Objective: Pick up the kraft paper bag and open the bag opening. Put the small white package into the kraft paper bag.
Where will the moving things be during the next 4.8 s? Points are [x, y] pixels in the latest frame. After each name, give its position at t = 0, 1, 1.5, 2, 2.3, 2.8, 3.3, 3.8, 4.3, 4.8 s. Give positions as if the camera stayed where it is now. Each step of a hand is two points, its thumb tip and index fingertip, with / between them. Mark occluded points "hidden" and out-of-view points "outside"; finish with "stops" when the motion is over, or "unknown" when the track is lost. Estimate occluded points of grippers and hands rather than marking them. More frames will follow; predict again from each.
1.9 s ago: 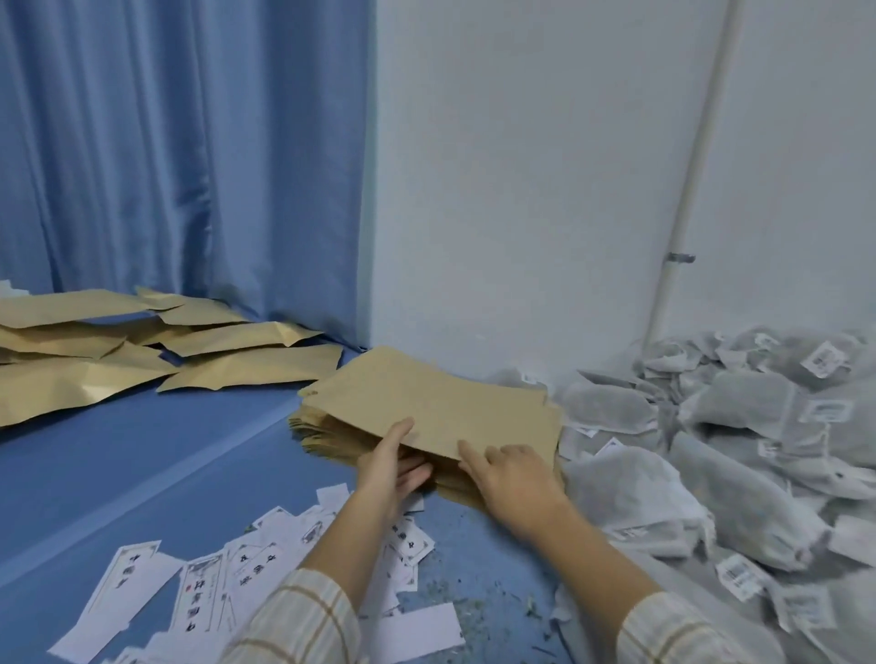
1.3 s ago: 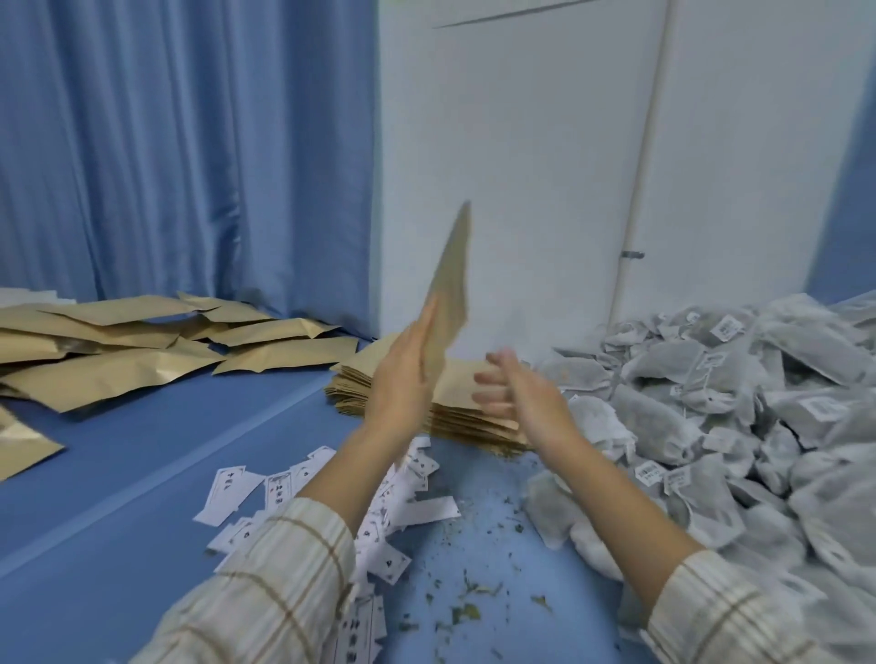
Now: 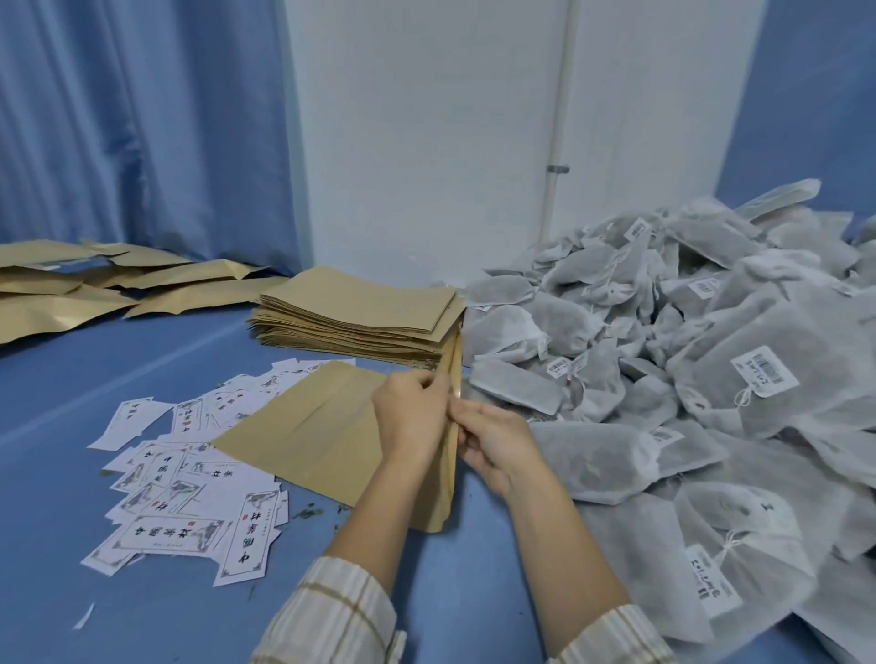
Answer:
kraft paper bag: [335, 438] [354, 395] [365, 372] [314, 399] [303, 415] [336, 400] [323, 407] [328, 413] [359, 403] [337, 410]
small white sachet: [517, 385] [517, 385] [517, 385] [502, 380] [495, 377] [471, 370] hidden hidden hidden hidden
small white sachet: [597, 381] [597, 381] [597, 381] [597, 381] [597, 381] [597, 381] [547, 368] [507, 343] hidden hidden
small white sachet: [595, 460] [595, 460] [595, 460] [595, 460] [595, 460] [595, 460] [595, 460] [595, 460] [595, 460] [531, 462]

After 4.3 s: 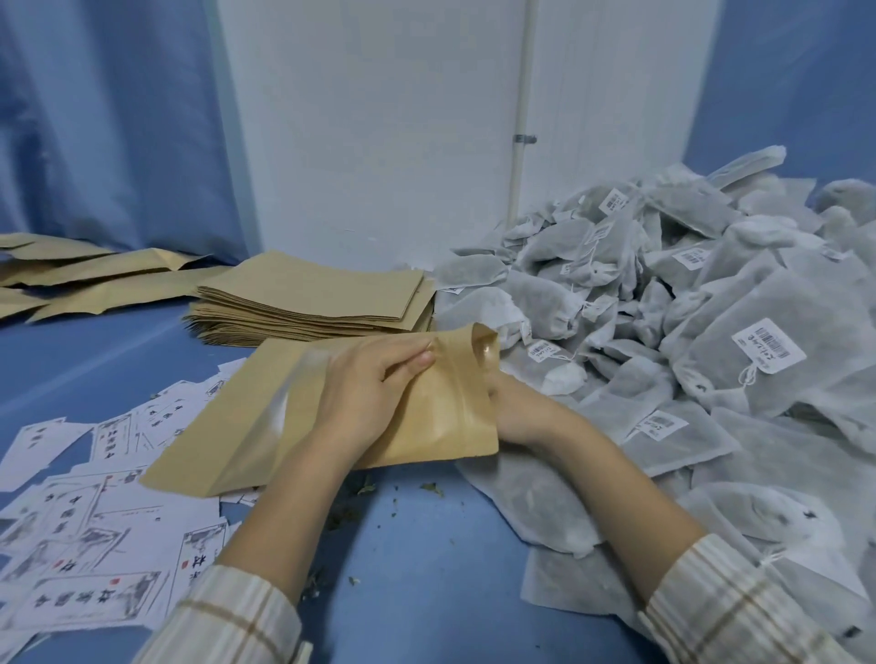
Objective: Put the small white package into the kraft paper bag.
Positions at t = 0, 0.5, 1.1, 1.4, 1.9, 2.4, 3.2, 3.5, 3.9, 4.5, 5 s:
kraft paper bag: [326, 411] [299, 420] [312, 413] [399, 419] [311, 413] [318, 414] [344, 407] [343, 409] [337, 405] [385, 403] [398, 384]
small white sachet: [534, 500] [539, 469] [482, 360] hidden hidden hidden hidden hidden hidden hidden hidden
small white sachet: hidden hidden hidden hidden [507, 421] [523, 336] hidden hidden hidden hidden hidden
small white sachet: [547, 370] [547, 370] [547, 370] [547, 370] [547, 370] [547, 370] [546, 372] [538, 366] [571, 348] hidden hidden
left hand: [427, 350]/[436, 337] [401, 348]/[408, 331] [416, 350]/[423, 334] [480, 374]/[490, 359] [405, 340]/[412, 330] [416, 344]/[423, 332] [439, 347]/[445, 333] [438, 345]/[446, 329] [432, 342]/[439, 329] [480, 350]/[498, 324] [522, 354]/[537, 346]
right hand: [455, 401]/[447, 414] [493, 463]/[486, 406] [445, 380]/[458, 404] [477, 392]/[457, 403] [501, 458]/[490, 399] [552, 331]/[547, 334] [553, 360]/[524, 350] [561, 364]/[549, 342] [594, 339]/[587, 329] [521, 345]/[513, 342] unknown

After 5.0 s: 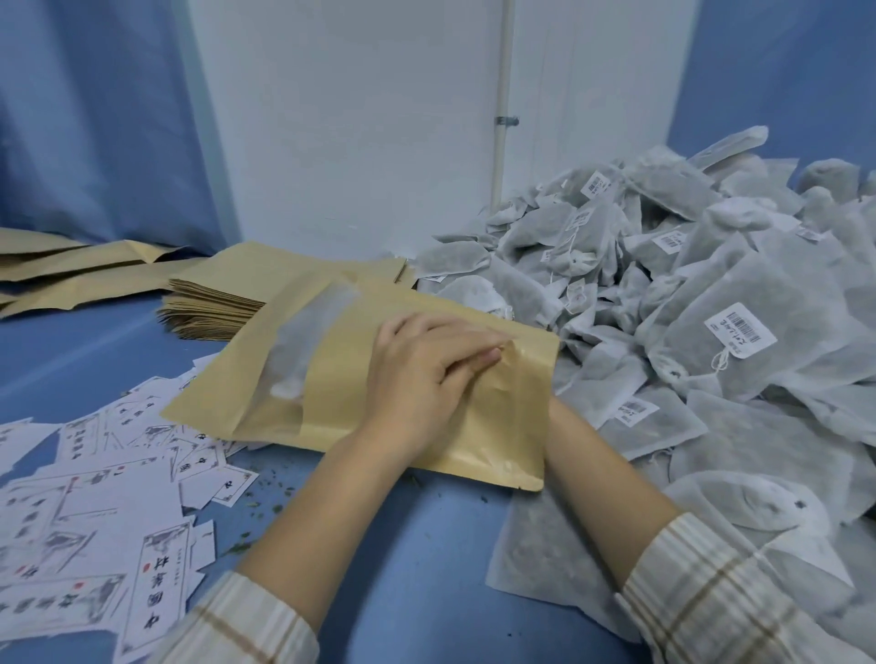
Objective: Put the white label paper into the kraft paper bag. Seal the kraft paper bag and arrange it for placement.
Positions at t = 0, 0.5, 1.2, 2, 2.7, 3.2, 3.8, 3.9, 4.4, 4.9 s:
kraft paper bag: [370, 376] [58, 376] outside outside [48, 423] [62, 377] [146, 161] [181, 169] [359, 314] [401, 296]
white label paper: hidden hidden [281, 424] [224, 369] hidden hidden hidden hidden hidden hidden
left hand: [495, 343]/[512, 335] [245, 312]/[267, 306] [87, 355]/[106, 345] [110, 353]/[128, 340] [208, 469]/[183, 308] [198, 373]/[176, 251] outside outside [241, 102]/[256, 120] [269, 65]/[283, 137]

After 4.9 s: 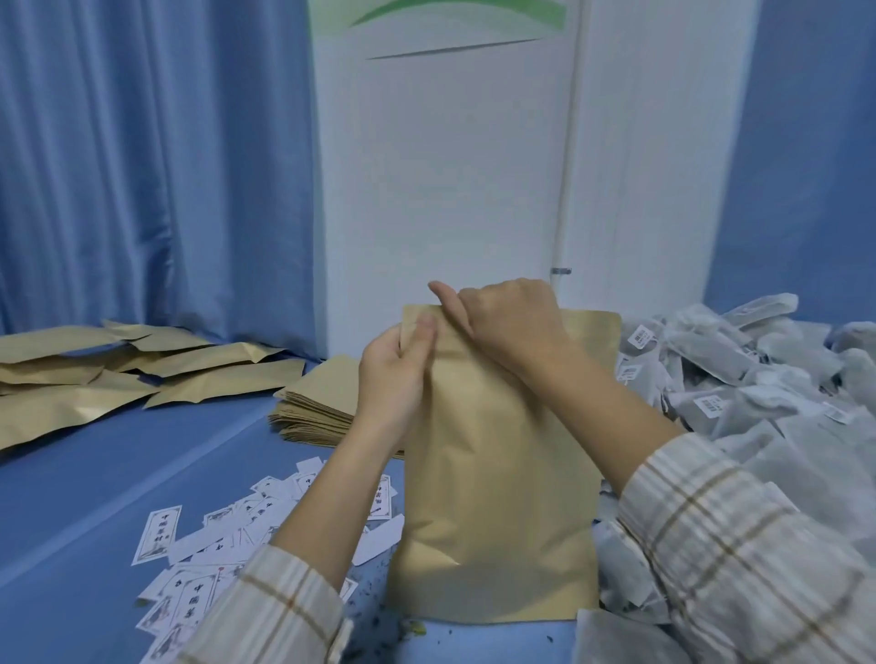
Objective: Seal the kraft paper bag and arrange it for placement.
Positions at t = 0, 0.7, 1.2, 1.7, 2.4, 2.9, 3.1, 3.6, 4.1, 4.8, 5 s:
kraft paper bag: [500, 465] [501, 468] [482, 461] [470, 459] [471, 462] [473, 465] [479, 464] [482, 469] [467, 431] [511, 448] [476, 446]
left hand: [427, 312]/[429, 353] [434, 324]/[429, 349] [422, 329]/[415, 341] [398, 336]/[390, 333] [412, 335]/[405, 333] [402, 339]/[394, 339] [405, 340]/[398, 339] [409, 340]/[402, 345] [440, 382]/[419, 375] [419, 412]/[395, 386] [385, 456]/[376, 486]
right hand: [453, 299]/[496, 327] [434, 340]/[463, 334] [469, 345]/[492, 339] [500, 345]/[538, 338] [468, 345]/[466, 322] [474, 342]/[492, 344] [463, 338]/[484, 337] [420, 347]/[431, 337] [476, 269]/[479, 275] [553, 437]/[545, 423] [524, 445]/[512, 433]

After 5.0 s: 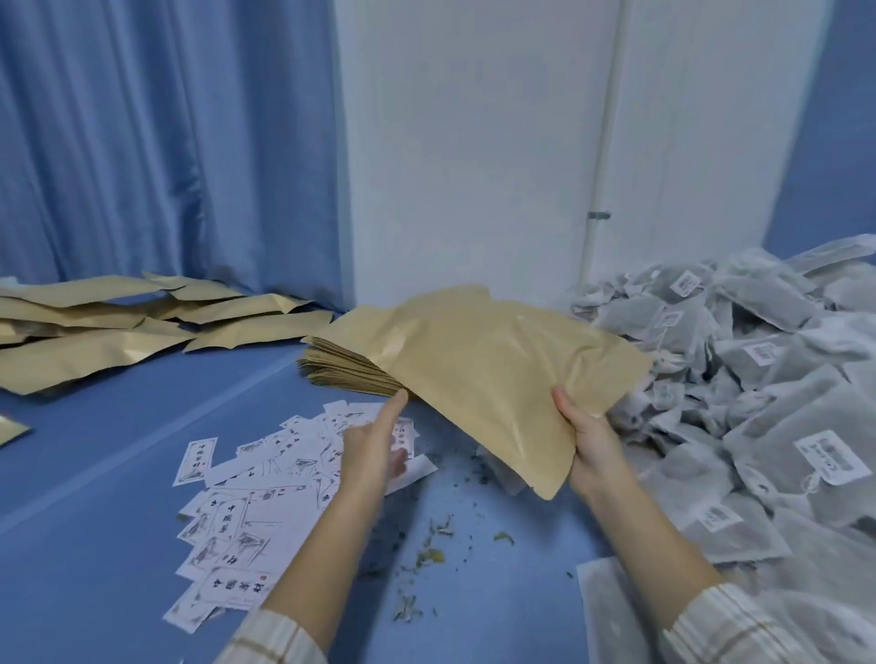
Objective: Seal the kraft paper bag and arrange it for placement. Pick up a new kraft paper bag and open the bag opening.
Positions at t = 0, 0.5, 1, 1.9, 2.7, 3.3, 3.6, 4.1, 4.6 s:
kraft paper bag: [500, 383] [142, 366] stops
kraft paper bag: [349, 331] [349, 331] [388, 330] [371, 293] [388, 464] [407, 482] [404, 463] [409, 454] [472, 447]
left hand: [406, 393]/[398, 423] [247, 356]/[280, 355] [362, 364]/[370, 384] [343, 370]/[355, 303] [501, 431]/[481, 425] [474, 427]/[478, 455] [470, 437]/[469, 456] [473, 507]/[484, 487] [554, 425]/[546, 407]
right hand: [551, 387]/[540, 376] [240, 313]/[269, 332] [389, 374]/[414, 349] [417, 301]/[389, 332] [476, 454]/[467, 447] [495, 446]/[498, 462] [520, 448]/[527, 461] [501, 455]/[486, 446] unknown

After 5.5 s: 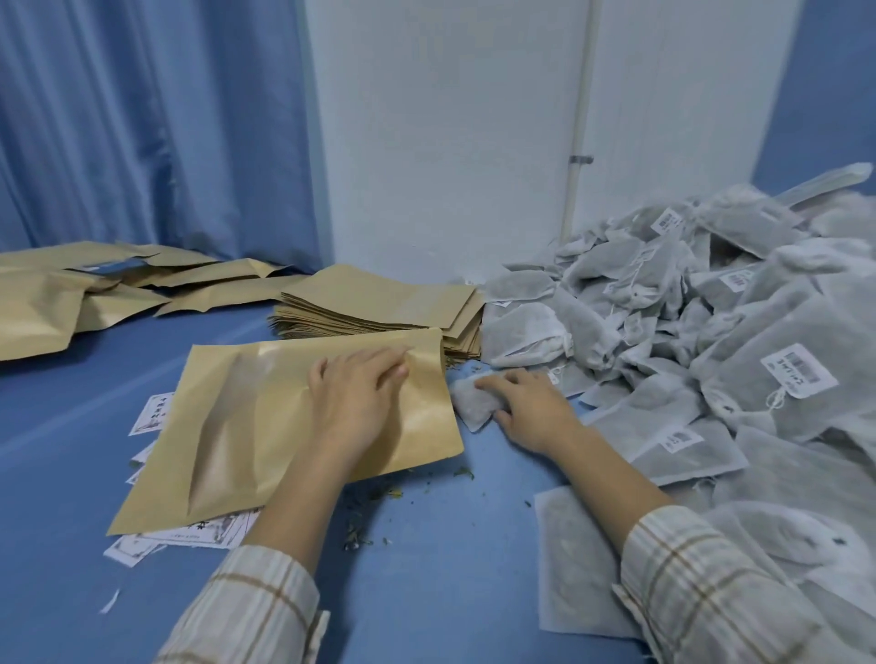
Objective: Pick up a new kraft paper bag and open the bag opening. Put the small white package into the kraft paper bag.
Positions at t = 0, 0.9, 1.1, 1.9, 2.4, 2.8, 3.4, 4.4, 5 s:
kraft paper bag: [287, 424] [304, 426] [324, 415] [343, 402] [353, 408] [330, 414] [367, 403] [313, 418] [348, 400]
small white sachet: [564, 378] [508, 366] [508, 368] [547, 367] [547, 367] [530, 363] hidden hidden hidden
small white sachet: [524, 334] [524, 334] [524, 334] [524, 334] [524, 334] [524, 334] [524, 334] [504, 331] [486, 332]
left hand: [397, 354]/[408, 344] [397, 344]/[410, 340] [415, 345]/[427, 334] [427, 335]/[436, 323] [439, 339]/[447, 326] [421, 338]/[433, 328] [455, 342]/[471, 324] [406, 334]/[412, 323] [430, 315]/[437, 300]
right hand: [493, 411]/[478, 378] [530, 373]/[515, 345] [529, 374]/[521, 353] [463, 385]/[443, 388] [458, 391]/[446, 385] [545, 371]/[548, 366] [465, 381]/[459, 395] [535, 326]/[542, 316] [491, 364]/[469, 350]

